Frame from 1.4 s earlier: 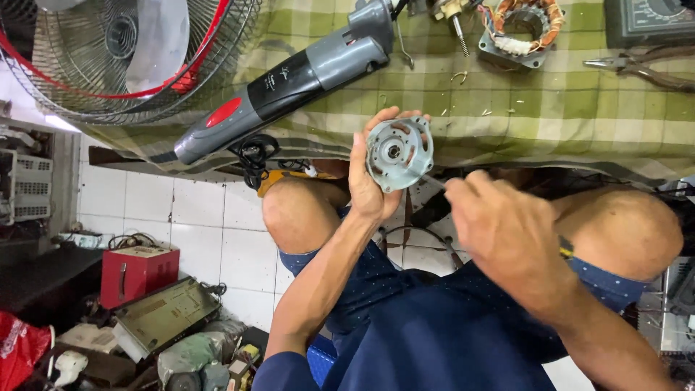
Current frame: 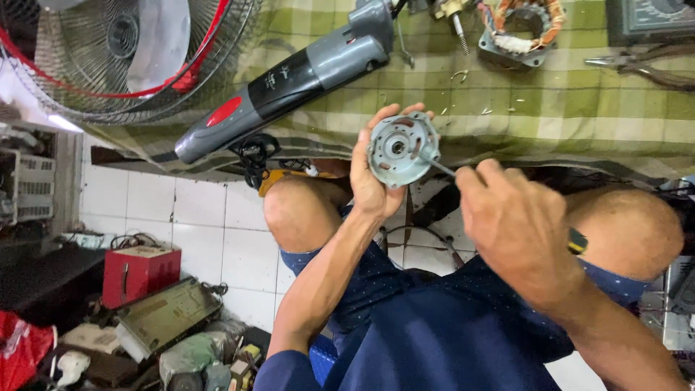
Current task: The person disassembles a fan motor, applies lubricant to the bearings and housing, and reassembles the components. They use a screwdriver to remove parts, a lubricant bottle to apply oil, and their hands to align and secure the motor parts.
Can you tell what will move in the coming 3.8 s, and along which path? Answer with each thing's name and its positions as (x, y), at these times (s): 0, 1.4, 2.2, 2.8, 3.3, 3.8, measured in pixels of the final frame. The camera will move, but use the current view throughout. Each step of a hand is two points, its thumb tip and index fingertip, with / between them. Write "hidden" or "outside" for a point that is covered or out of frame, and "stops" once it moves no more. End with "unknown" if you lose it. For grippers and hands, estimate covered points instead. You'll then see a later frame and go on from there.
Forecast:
round gray metal motor end cover: (403, 150) (411, 159) (413, 161) (416, 163) (408, 152) (415, 149)
screwdriver with black and yellow handle: (500, 201) (486, 232) (483, 230) (488, 222) (533, 209) (507, 201)
left hand: (366, 131)/(397, 112) (371, 135)/(413, 122) (374, 136)/(416, 127) (379, 134)/(422, 129) (361, 127)/(405, 111) (363, 132)/(411, 112)
right hand: (467, 187)/(472, 192) (455, 219)/(458, 225) (452, 219)/(454, 224) (446, 210)/(450, 213) (520, 210)/(518, 194) (481, 198)/(478, 186)

